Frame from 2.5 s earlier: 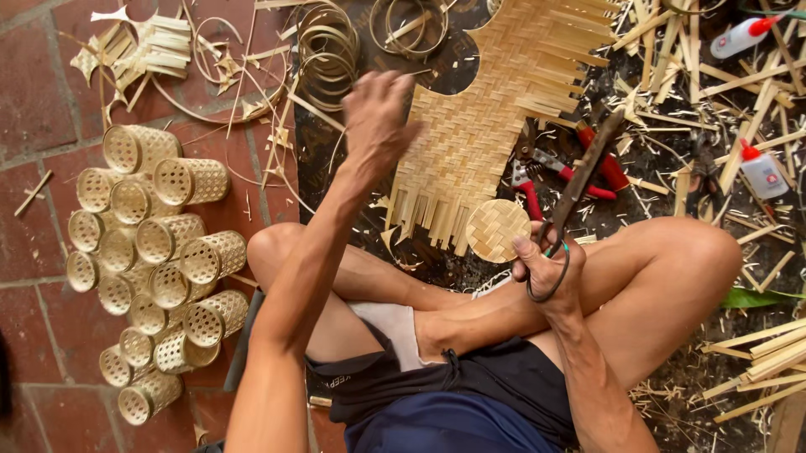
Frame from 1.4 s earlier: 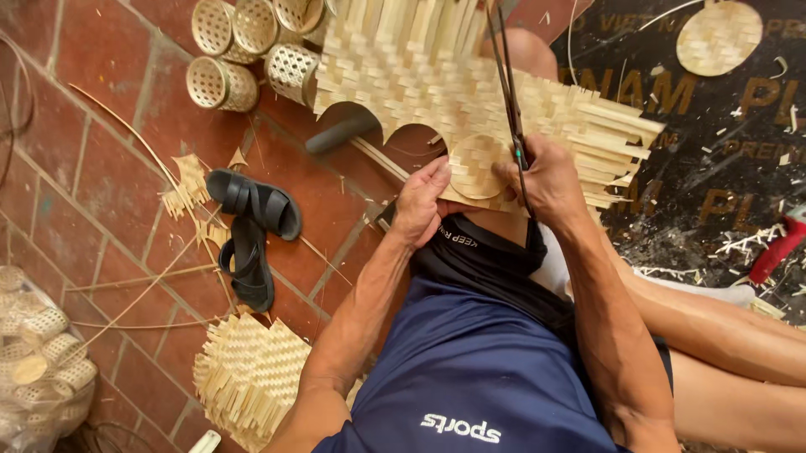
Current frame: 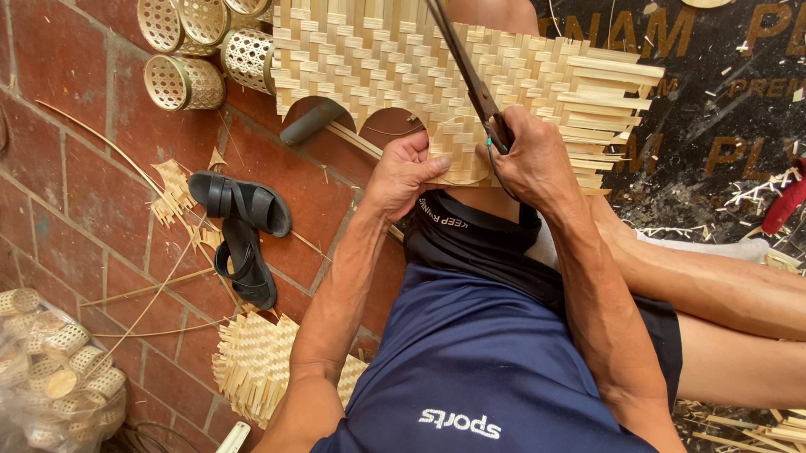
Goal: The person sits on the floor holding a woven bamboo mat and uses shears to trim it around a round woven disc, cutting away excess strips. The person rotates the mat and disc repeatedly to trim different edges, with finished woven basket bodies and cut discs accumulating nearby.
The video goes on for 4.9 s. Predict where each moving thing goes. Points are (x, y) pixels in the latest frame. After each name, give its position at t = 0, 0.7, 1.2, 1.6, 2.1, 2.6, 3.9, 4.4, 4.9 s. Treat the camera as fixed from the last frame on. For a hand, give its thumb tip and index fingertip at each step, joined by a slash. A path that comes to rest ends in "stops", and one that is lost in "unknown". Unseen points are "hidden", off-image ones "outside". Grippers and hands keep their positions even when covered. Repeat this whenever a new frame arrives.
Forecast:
large black metal shears: (484, 103) (485, 102) (681, 167) (758, 207) (652, 221) (626, 205) (591, 213) (583, 213) (573, 213)
woven bamboo mat: (441, 82) (438, 82) (516, 30) (609, 72) (549, 21) (610, 67) (569, 87) (571, 72) (567, 68)
round woven bamboo template disc: (461, 151) (461, 152) (539, 107) (604, 145) (559, 106) (625, 133) (574, 163) (561, 172) (549, 171)
left hand: (448, 157)/(457, 136) (455, 150)/(461, 136) (516, 119)/(508, 116) (575, 154)/(587, 134) (538, 107)/(542, 123) (600, 133)/(607, 142) (578, 158)/(579, 145) (567, 167)/(571, 148) (557, 166)/(563, 145)
right hand: (479, 147)/(503, 139) (479, 143)/(501, 137) (589, 175)/(607, 161) (638, 182)/(656, 181) (607, 222)/(625, 183) (606, 228)/(580, 201) (570, 240)/(549, 217) (572, 249)/(548, 228) (560, 250)/(538, 239)

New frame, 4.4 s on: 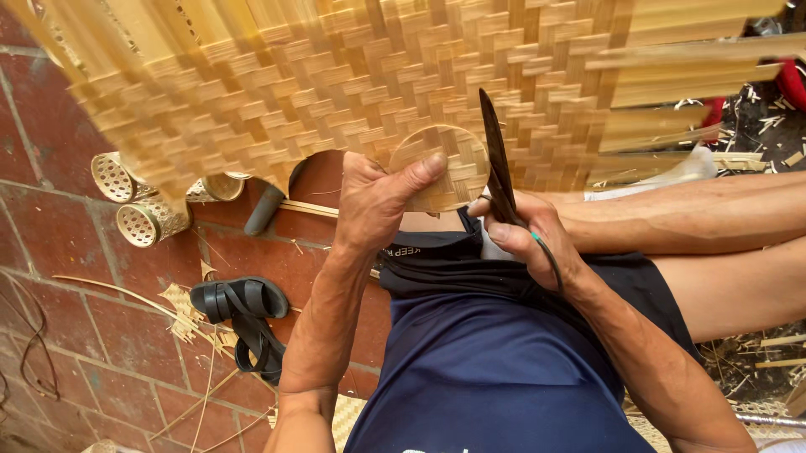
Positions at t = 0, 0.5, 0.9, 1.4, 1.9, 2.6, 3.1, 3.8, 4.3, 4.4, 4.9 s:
large black metal shears: (501, 191) (497, 194) (497, 198) (503, 206) (514, 208) (516, 201) (532, 199) (554, 188) (656, 143) (701, 121) (724, 93)
woven bamboo mat: (390, 82) (387, 80) (410, 81) (438, 83) (452, 84) (466, 70) (467, 71) (440, 48) outside outside outside
round woven bamboo template disc: (440, 167) (429, 171) (426, 174) (436, 190) (443, 195) (443, 201) (453, 213) (457, 196) (473, 142) (486, 142) (535, 137)
left hand: (438, 162)/(441, 142) (430, 165)/(435, 142) (427, 166)/(434, 150) (442, 182)/(446, 174) (451, 188)/(457, 175) (460, 200)/(464, 190) (470, 213)/(482, 188) (469, 191)/(481, 169) (490, 131)/(479, 130) (499, 134)/(479, 140) (513, 89)/(542, 46)
right hand: (500, 231)/(481, 216) (495, 234)/(480, 229) (499, 242)/(483, 243) (528, 241)/(477, 243) (516, 257)/(501, 242) (521, 247)/(509, 234) (533, 238)/(537, 211) (567, 231)/(573, 202) (628, 181)/(660, 160) (609, 183)/(640, 155) (587, 146)/(606, 132)

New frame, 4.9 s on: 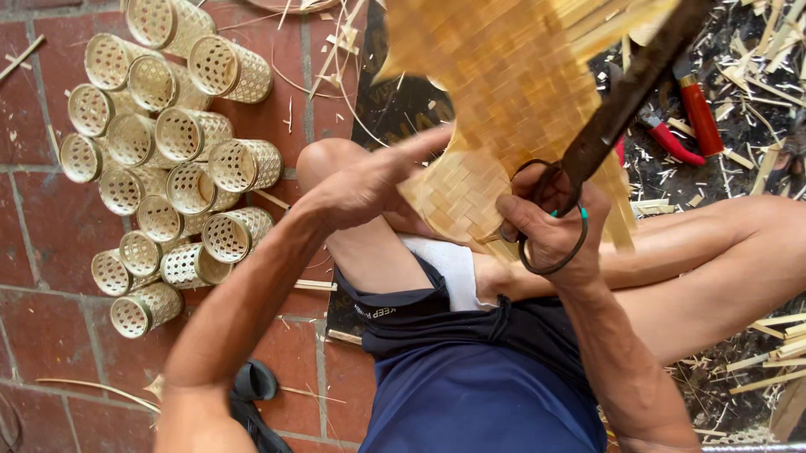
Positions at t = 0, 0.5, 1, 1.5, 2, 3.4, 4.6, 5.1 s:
large black metal shears: (586, 151) (607, 160) (585, 170) (560, 184) (509, 236) (539, 233) (529, 250) (523, 264)
woven bamboo mat: (516, 88) (593, 82) (576, 90) (559, 86) (589, 121) (661, 209) (551, 210) (533, 226)
round woven bamboo template disc: (465, 195) (493, 133) (468, 140) (439, 138) (448, 162) (485, 196) (464, 232) (450, 252)
left hand: (434, 163)/(455, 131) (438, 246)/(414, 185) (474, 174)/(473, 150) (441, 148)/(443, 137) (454, 173)/(459, 162) (486, 209)/(495, 190) (462, 247)/(475, 229) (448, 268)/(464, 251)
right hand: (504, 198)/(516, 185) (518, 162)/(537, 159) (495, 166)/(510, 166) (478, 181)/(493, 169) (492, 282)/(483, 252) (525, 287)/(522, 254) (535, 306)/(516, 274) (530, 308)/(506, 272)

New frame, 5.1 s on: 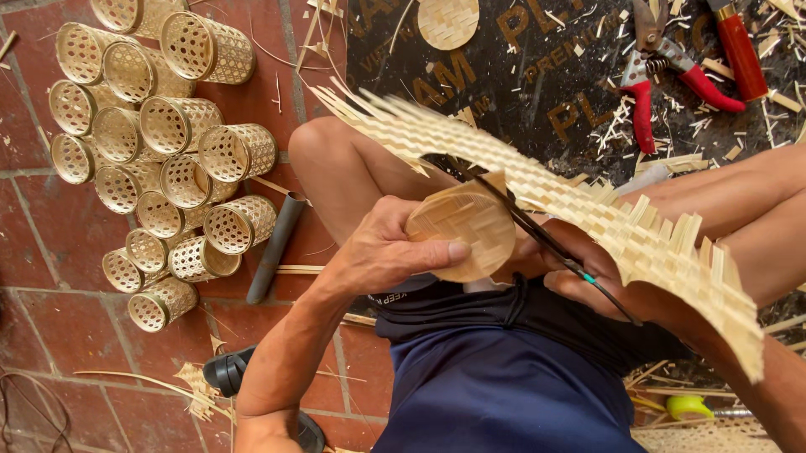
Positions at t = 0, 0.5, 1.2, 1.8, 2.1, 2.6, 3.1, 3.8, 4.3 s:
large black metal shears: (544, 239) (531, 242) (543, 248) (555, 260) (562, 265) (551, 200) (623, 179) (643, 231) (629, 223)
woven bamboo mat: (554, 195) (556, 195) (518, 134) stops
round woven bamboo template disc: (462, 235) (450, 252) (458, 278) (446, 283) (454, 288) (478, 252) (544, 216) (562, 249) (554, 257)
round woven bamboo disc: hidden hidden hidden (449, 269) (456, 275) (473, 241) (475, 159) (475, 111) (474, 71)
left hand: (461, 255)/(479, 233) (447, 269)/(460, 253) (448, 295)/(483, 250) (443, 296)/(450, 270) (446, 301)/(437, 281) (478, 274)/(480, 207) (399, 187)/(421, 147) (471, 174)/(472, 164) (462, 67)/(459, 61)
right hand: (554, 286)/(526, 248) (557, 277)/(524, 239) (591, 280)/(582, 242) (602, 270)/(593, 233) (613, 274)/(602, 246) (512, 259)/(514, 233) (581, 230)/(564, 211) (589, 267)/(581, 253) (589, 268)/(576, 253)

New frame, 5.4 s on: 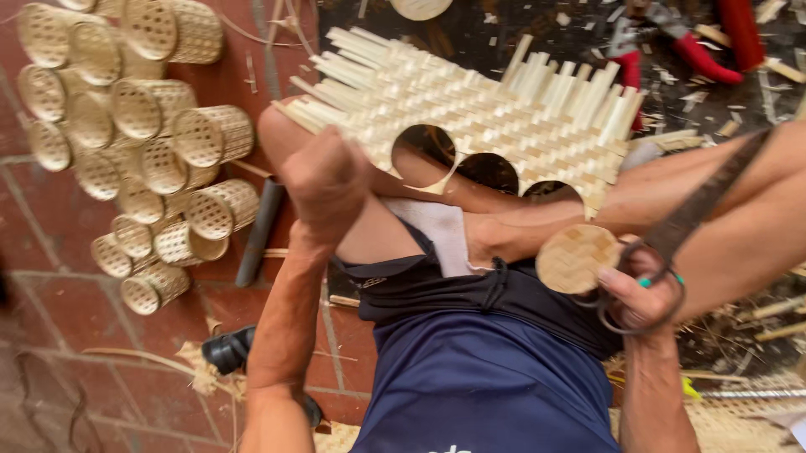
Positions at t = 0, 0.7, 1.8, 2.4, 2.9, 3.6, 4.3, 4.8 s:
large black metal shears: (667, 235) (643, 221) (434, 130) (356, 176) (392, 174) (431, 2) (291, 139) (293, 158)
woven bamboo mat: (485, 123) (482, 113) (366, 153) (380, 150) (348, 129) (314, 107) (401, 133) (411, 140)
round woven bamboo template disc: (578, 259) (558, 247) (399, 196) (364, 226) (375, 220) (380, 79) (312, 189) (309, 200)
left hand: (356, 140)/(338, 169) (379, 152)/(383, 120) (319, 224)/(334, 216) (340, 238)/(349, 223) (225, 165)/(245, 152) (200, 147)/(220, 141) (307, 209)/(325, 206) (306, 208)/(335, 195)
right hand: (608, 272)/(597, 260) (588, 256)/(574, 243) (424, 191)/(430, 170) (376, 212)/(387, 194) (386, 208)/(389, 188) (412, 49)/(400, 11) (324, 166)/(331, 145) (326, 177)/(326, 156)

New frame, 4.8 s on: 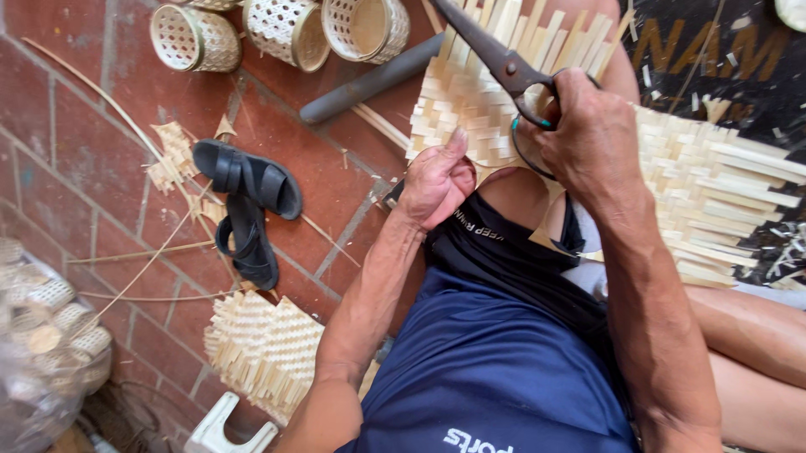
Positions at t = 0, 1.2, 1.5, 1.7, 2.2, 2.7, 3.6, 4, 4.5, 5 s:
large black metal shears: (513, 70) (521, 65) (708, 284) (606, 260) (671, 239) (651, 240) (618, 244) (608, 259) (653, 272) (647, 266)
woven bamboo mat: (611, 145) (621, 150) (651, 113) (767, 38) outside outside (766, 253) (740, 261) (751, 263) (737, 258)
round woven bamboo template disc: (485, 126) (489, 127) (505, 102) (558, 56) (700, 158) (684, 163) (630, 169) (614, 174) (625, 204) (617, 209)
left hand: (461, 126)/(486, 130) (485, 135)/(486, 125) (491, 110)/(485, 89) (527, 85)/(516, 41) (674, 168)/(678, 160) (659, 171)/(658, 146) (611, 174)/(612, 152) (599, 173)/(593, 165) (605, 206)/(604, 189) (600, 205)/(602, 183)
right hand: (523, 119)/(555, 102) (527, 113)/(558, 108) (609, 256)/(614, 235) (560, 266)/(577, 237) (603, 270)/(653, 215) (596, 268)/(603, 226) (578, 290)/(566, 246) (575, 297)/(556, 266) (619, 325)/(609, 301) (611, 316)/(602, 276)

